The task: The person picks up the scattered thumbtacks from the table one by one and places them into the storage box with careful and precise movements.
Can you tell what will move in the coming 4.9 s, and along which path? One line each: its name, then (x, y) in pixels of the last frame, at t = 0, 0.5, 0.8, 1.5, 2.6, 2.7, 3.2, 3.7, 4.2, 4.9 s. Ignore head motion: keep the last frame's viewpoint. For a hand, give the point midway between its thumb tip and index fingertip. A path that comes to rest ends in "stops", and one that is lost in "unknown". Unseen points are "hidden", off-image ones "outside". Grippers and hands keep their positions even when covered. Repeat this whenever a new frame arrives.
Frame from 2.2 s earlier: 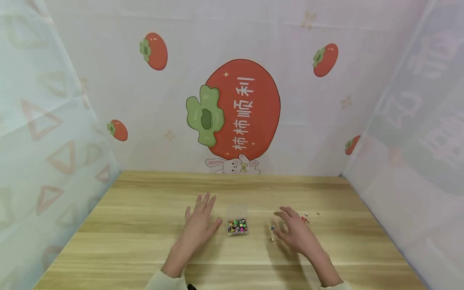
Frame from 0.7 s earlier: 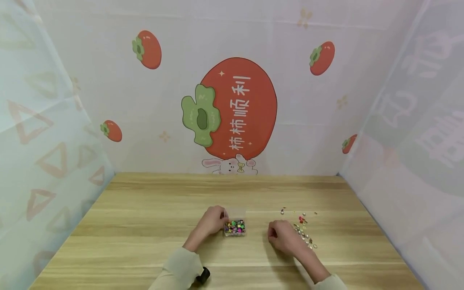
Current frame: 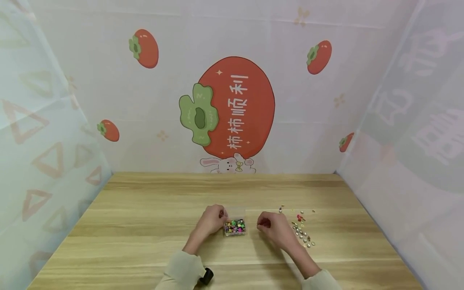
metal thumbtack: (258, 228) (248, 224) (243, 221) (231, 223) hidden hidden hidden hidden hidden hidden
metal thumbtack: (268, 226) (268, 226) (268, 226) (268, 226) (268, 226) (268, 224) (268, 223) (264, 221) (255, 222) (242, 222)
right hand: (254, 228) (245, 224) (239, 223) (230, 223) (265, 225) (265, 226) (266, 228) (261, 223) (252, 224) (238, 224)

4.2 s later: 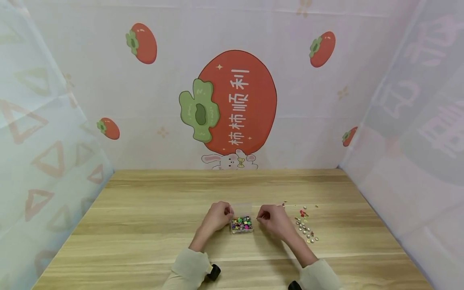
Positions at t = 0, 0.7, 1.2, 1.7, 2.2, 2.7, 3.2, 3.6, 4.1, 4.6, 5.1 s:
metal thumbtack: (258, 219) (245, 219) (240, 220) hidden hidden hidden hidden hidden hidden hidden hidden
metal thumbtack: hidden hidden (273, 221) (273, 221) (273, 221) (273, 221) (274, 221) (272, 219) (265, 219) (254, 219) (246, 219)
right hand: (255, 221) (241, 222) (237, 222) (247, 215) (269, 215) (272, 223) (272, 224) (271, 221) (263, 221) (252, 223) (243, 221)

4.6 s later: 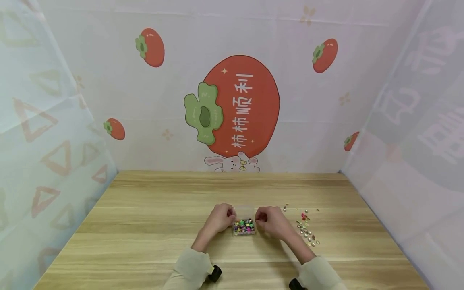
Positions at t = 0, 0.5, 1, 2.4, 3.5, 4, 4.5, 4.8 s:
blue thumbtack: (305, 250) (305, 250) hidden (303, 247) (282, 227) (265, 224) (253, 220) (248, 219)
right hand: (253, 224) (244, 222) (259, 215) (301, 251) (279, 230) (262, 225) (250, 223) (247, 222)

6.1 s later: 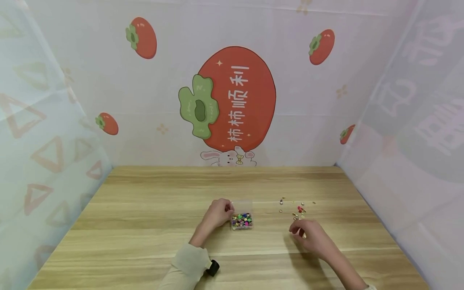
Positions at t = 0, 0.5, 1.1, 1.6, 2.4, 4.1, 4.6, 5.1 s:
metal thumbtack: hidden (303, 243) (302, 240) (295, 232) (277, 220) hidden hidden hidden
right hand: (290, 236) (302, 247) (302, 245) (294, 236) (274, 223) (261, 222) (290, 229) (307, 238)

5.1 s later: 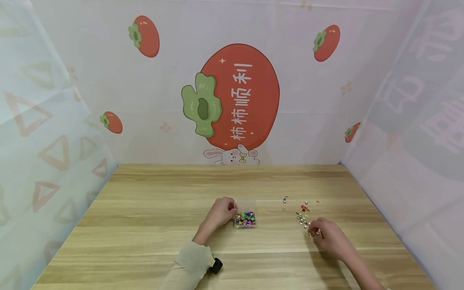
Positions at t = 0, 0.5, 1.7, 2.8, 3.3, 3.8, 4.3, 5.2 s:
metal thumbtack: (312, 234) (310, 233) (287, 222) (254, 213) (249, 212) hidden hidden hidden
right hand: (310, 237) (308, 238) (285, 225) (252, 216) (247, 214) (268, 218) (300, 226) (311, 239)

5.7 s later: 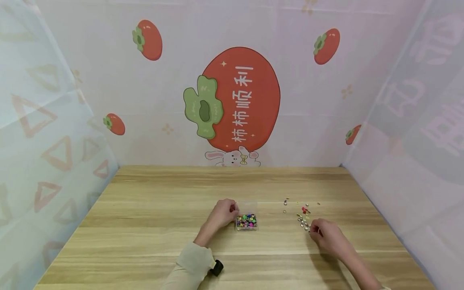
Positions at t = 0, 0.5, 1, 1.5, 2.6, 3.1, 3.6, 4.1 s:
metal thumbtack: (311, 232) (303, 227) (291, 223) (280, 222) (247, 217) (241, 218) hidden hidden
right hand: (311, 237) (303, 231) (289, 226) (277, 225) (244, 220) (239, 220) (258, 221) (285, 224)

